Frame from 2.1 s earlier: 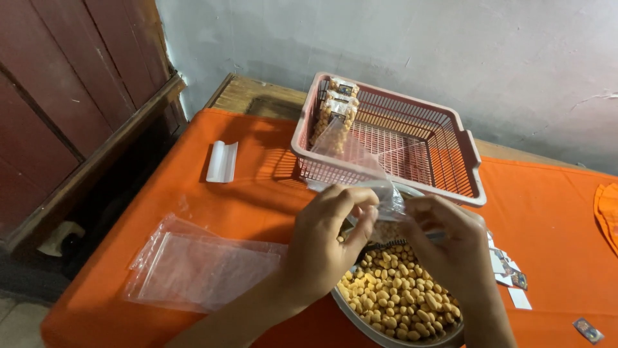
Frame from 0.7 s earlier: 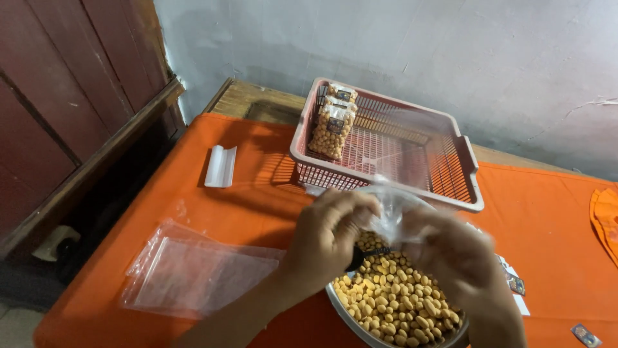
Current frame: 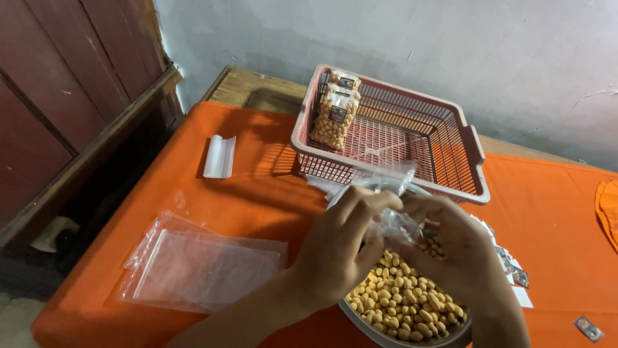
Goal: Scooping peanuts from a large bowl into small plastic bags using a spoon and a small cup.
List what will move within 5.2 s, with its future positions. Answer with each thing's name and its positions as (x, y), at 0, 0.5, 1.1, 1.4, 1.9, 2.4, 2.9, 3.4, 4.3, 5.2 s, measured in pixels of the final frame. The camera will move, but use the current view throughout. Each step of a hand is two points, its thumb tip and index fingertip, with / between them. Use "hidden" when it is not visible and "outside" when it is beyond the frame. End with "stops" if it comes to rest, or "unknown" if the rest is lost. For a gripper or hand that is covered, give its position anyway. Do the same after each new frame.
small clear plastic bag: (394, 208) (398, 214) (378, 183) (381, 186) (381, 189) (388, 197) (388, 229) (372, 218) (351, 203) (351, 200)
black long-handled spoon: (393, 241) (393, 241) (393, 241) (393, 241) (393, 241) (393, 241) (393, 241) (393, 241) (393, 241) (377, 242)
left hand: (374, 228)/(395, 207) (383, 228)/(401, 202) (359, 213)/(358, 230) (363, 209)/(366, 205) (369, 217)/(374, 204) (374, 223)/(378, 206) (391, 237)/(396, 193) (357, 207)/(381, 184) (364, 206)/(362, 173) (366, 204)/(359, 172)
right hand: (392, 246)/(402, 218) (403, 225)/(422, 219) (413, 222)/(423, 233) (400, 217)/(417, 197) (398, 220)/(404, 200) (412, 210)/(406, 204) (389, 230)/(427, 190) (399, 232)/(387, 223) (386, 318)/(380, 306) (372, 250)/(364, 240)

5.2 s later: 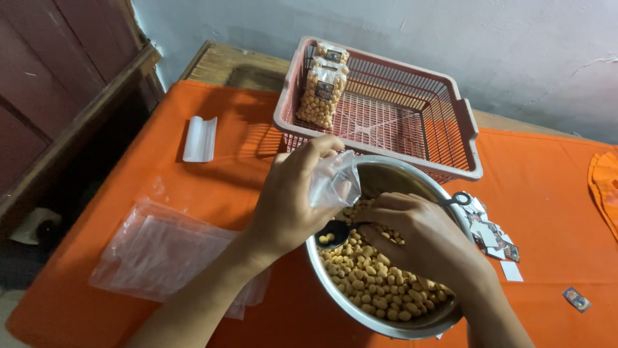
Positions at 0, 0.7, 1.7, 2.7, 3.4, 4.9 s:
black long-handled spoon: (362, 224) (393, 168) (348, 228) (391, 182) (350, 233) (374, 220)
left hand: (352, 184)/(343, 149) (343, 174)/(336, 148) (338, 187)/(329, 149) (342, 187)/(331, 153) (340, 189)/(328, 155) (339, 194)/(327, 155)
right hand: (360, 232)/(352, 222) (404, 181)/(400, 162) (358, 238)/(356, 231) (396, 185)/(399, 178) (359, 237)/(356, 234) (394, 211)/(391, 224)

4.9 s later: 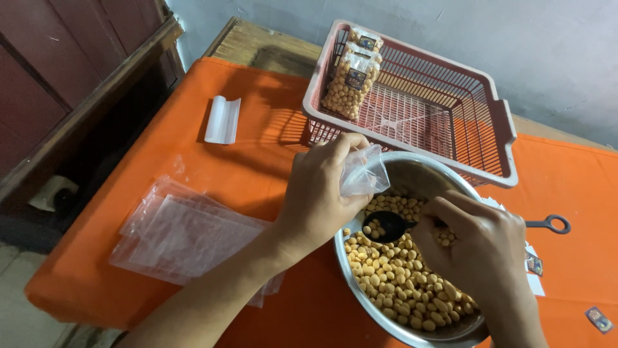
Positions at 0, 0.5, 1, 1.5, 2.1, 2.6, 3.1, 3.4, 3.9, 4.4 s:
black long-handled spoon: (413, 224) (418, 221) (415, 185) (384, 226) (420, 223) (436, 184) (392, 235) (390, 247) (393, 242) (413, 236)
right hand: (430, 215)/(425, 228) (438, 213)/(427, 223) (425, 196)/(425, 186) (392, 235)/(387, 225) (439, 219)/(422, 219) (439, 195)/(444, 184) (394, 236)/(401, 235) (391, 248)/(392, 246) (387, 247)/(390, 242) (420, 223)/(422, 238)

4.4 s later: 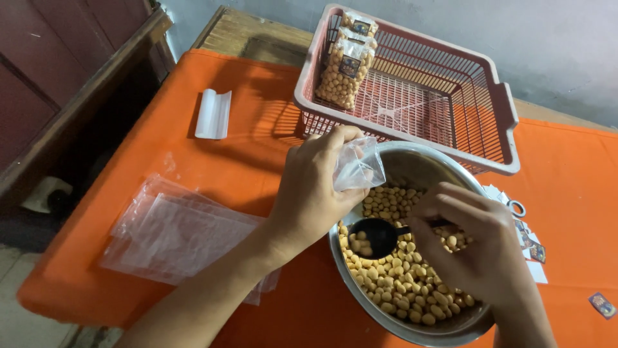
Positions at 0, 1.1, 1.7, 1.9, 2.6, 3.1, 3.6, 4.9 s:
black long-handled spoon: (408, 229) (387, 229) (403, 231) (415, 224) (410, 181) (408, 210) (385, 227) (415, 216)
right hand: (414, 215)/(416, 231) (385, 235)/(387, 227) (411, 213)/(419, 228) (426, 205)/(425, 222) (415, 191)/(418, 180) (422, 211)/(419, 210) (386, 233)/(387, 227) (429, 219)/(417, 220)

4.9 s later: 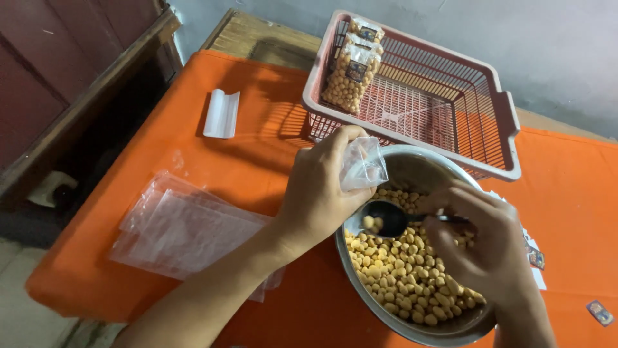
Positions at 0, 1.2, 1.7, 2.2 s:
black long-handled spoon: (420, 217) (389, 235) (432, 204) (426, 182)
right hand: (433, 220)/(422, 221) (386, 245)/(385, 233) (437, 208)/(425, 202) (423, 192)/(431, 184)

